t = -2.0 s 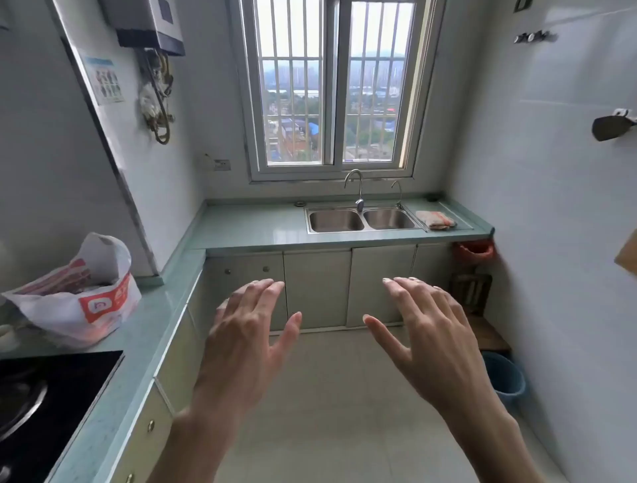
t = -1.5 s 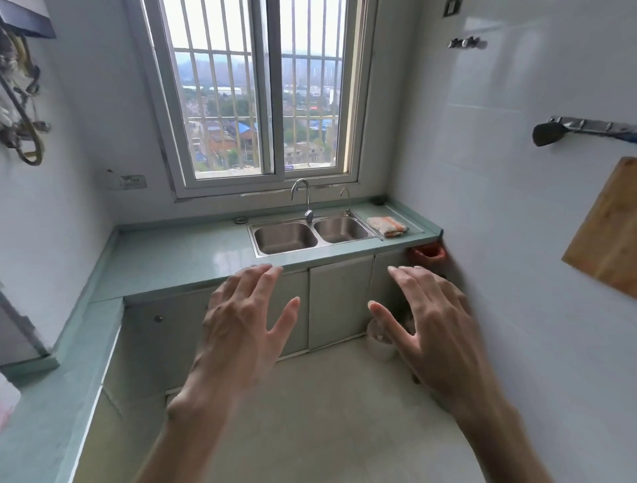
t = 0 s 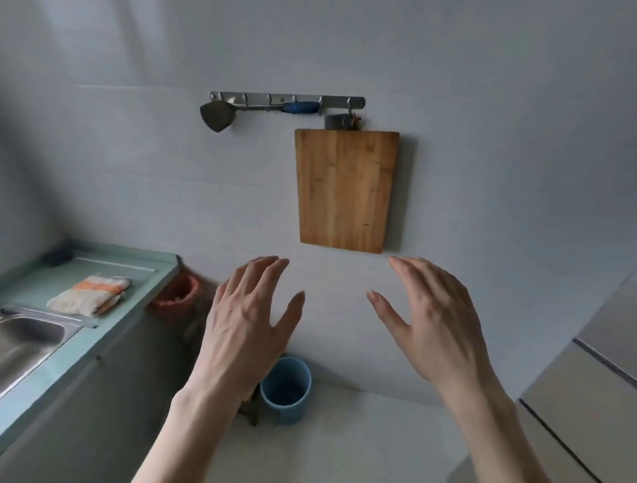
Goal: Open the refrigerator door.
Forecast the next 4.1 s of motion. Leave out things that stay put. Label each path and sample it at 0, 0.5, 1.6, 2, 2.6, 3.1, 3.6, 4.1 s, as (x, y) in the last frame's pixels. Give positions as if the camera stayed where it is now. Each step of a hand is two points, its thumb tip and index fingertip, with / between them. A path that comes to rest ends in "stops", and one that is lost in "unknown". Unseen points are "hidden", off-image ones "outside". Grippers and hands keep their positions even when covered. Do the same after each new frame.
refrigerator door: (615, 324) (615, 324) (615, 324) (615, 324) outside outside outside outside
left hand: (298, 293)/(284, 262) (364, 217)/(361, 200) (595, 257)/(606, 240) (629, 263)/(635, 246) outside outside outside (623, 337)/outside
right hand: (378, 291)/(396, 262) (421, 226)/(445, 213) outside outside outside outside outside outside

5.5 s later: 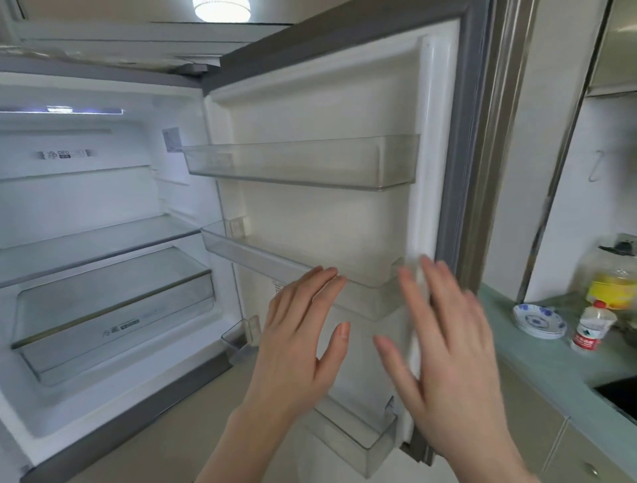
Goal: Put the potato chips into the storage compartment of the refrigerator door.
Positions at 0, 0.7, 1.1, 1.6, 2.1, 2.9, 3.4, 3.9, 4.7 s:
refrigerator door: (333, 224) (339, 206) (335, 205) (429, 273) stops
left hand: (341, 316)/(339, 278) (335, 261)/(321, 229) (340, 253)/(330, 226) (407, 304)/(409, 281) outside unknown
right hand: (383, 334)/(409, 271) (403, 259)/(422, 234) (403, 251)/(427, 222) (482, 346)/(526, 322) outside unknown

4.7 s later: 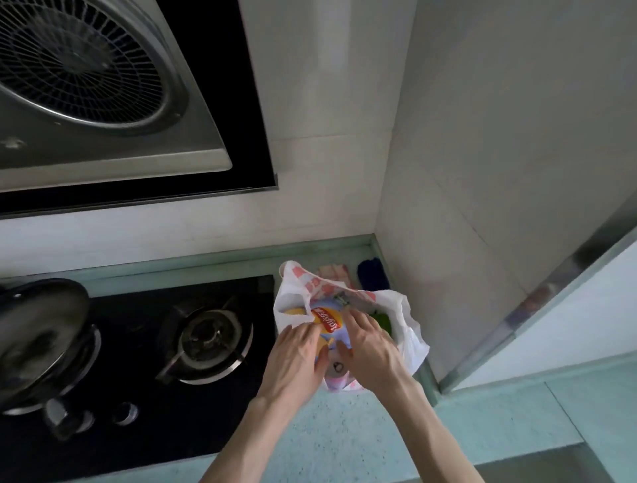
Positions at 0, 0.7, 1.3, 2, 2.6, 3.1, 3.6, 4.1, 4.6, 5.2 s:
blue Lay's potato chip bag: (328, 322) (328, 322) (323, 320) (328, 289) (278, 305) (21, 466) hidden hidden hidden hidden
left hand: (328, 348)/(322, 340) (309, 336)/(308, 318) (312, 335)/(306, 322) (317, 282)/(316, 281) (249, 294)/(239, 266) outside/(2, 419) unknown
right hand: (337, 343)/(341, 313) (335, 348)/(319, 324) (341, 351)/(347, 340) (334, 284)/(334, 276) (288, 284)/(292, 270) (11, 449)/(47, 398) unknown

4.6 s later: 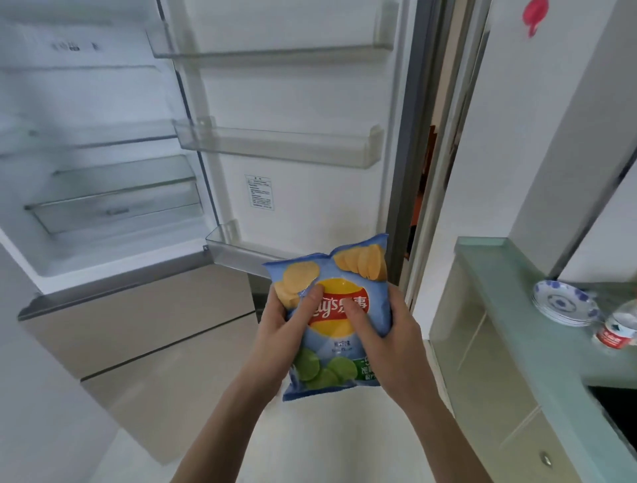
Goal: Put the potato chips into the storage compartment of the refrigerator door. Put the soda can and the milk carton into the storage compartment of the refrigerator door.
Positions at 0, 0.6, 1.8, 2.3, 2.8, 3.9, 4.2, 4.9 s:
blue Lay's potato chip bag: (331, 317) (267, 227) (243, 221) (241, 224) (241, 224) hidden hidden hidden
left hand: (320, 291)/(316, 278) (253, 216)/(247, 217) (236, 213)/(233, 212) (221, 215)/(216, 203) (303, 257)/(310, 240) unknown
right hand: (351, 306)/(361, 282) (279, 217)/(286, 211) (247, 221)/(263, 215) (251, 221)/(280, 206) (335, 276)/(375, 256) unknown

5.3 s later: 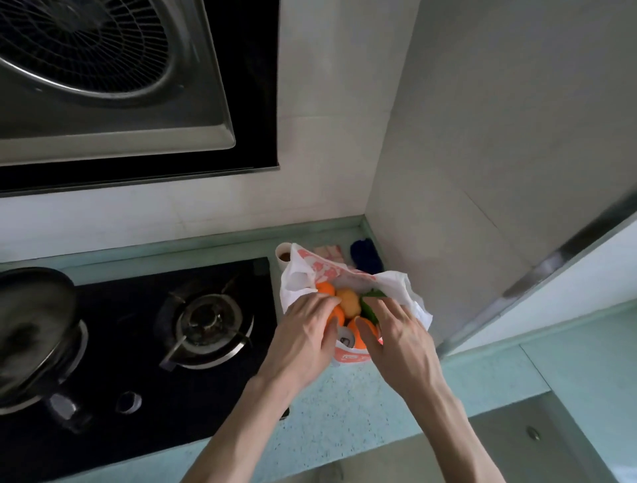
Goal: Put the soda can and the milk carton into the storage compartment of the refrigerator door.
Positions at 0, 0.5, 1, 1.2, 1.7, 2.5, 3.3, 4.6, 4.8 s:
lavender soda can: (344, 338) (344, 338) (347, 336) (349, 335) (352, 334) (322, 300) outside hidden hidden
small white milk carton: hidden hidden hidden hidden hidden (352, 278) outside hidden hidden
left hand: (334, 317)/(339, 300) (350, 316)/(348, 314) (351, 342)/(347, 326) (349, 339)/(347, 322) (342, 339)/(344, 320) (338, 305)/(313, 289) outside unknown
right hand: (360, 322)/(363, 309) (370, 322)/(364, 308) (393, 320)/(384, 311) (386, 319)/(383, 316) (385, 324)/(383, 318) (348, 286)/(351, 258) outside unknown

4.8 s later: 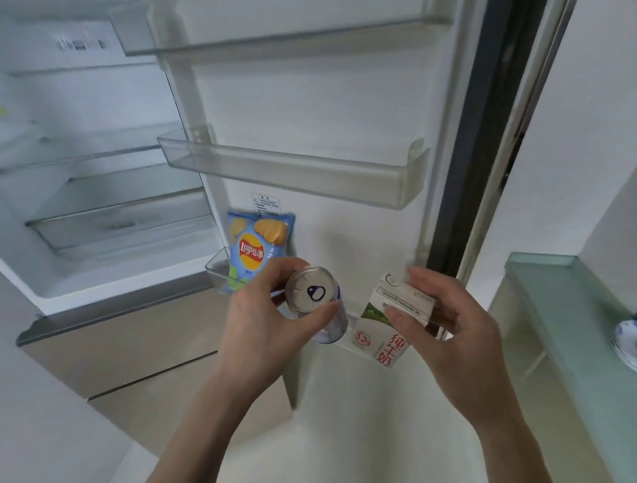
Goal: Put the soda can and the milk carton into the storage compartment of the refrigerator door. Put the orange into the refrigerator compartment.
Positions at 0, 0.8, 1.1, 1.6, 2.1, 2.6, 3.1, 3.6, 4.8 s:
lavender soda can: (318, 303) (318, 277) (321, 282) (323, 288) (323, 287) (323, 287) hidden hidden hidden
small white milk carton: (391, 320) (345, 289) (346, 299) (347, 298) (347, 289) (347, 289) hidden hidden hidden
left hand: (334, 310)/(315, 278) (327, 277)/(320, 247) (329, 283)/(326, 255) (330, 292)/(327, 266) (307, 280)/(315, 257) (377, 349)/(388, 314) unknown
right hand: (397, 321)/(407, 278) (346, 286)/(354, 258) (348, 300)/(350, 270) (357, 305)/(350, 273) (338, 285)/(367, 259) (464, 458)/(532, 447) unknown

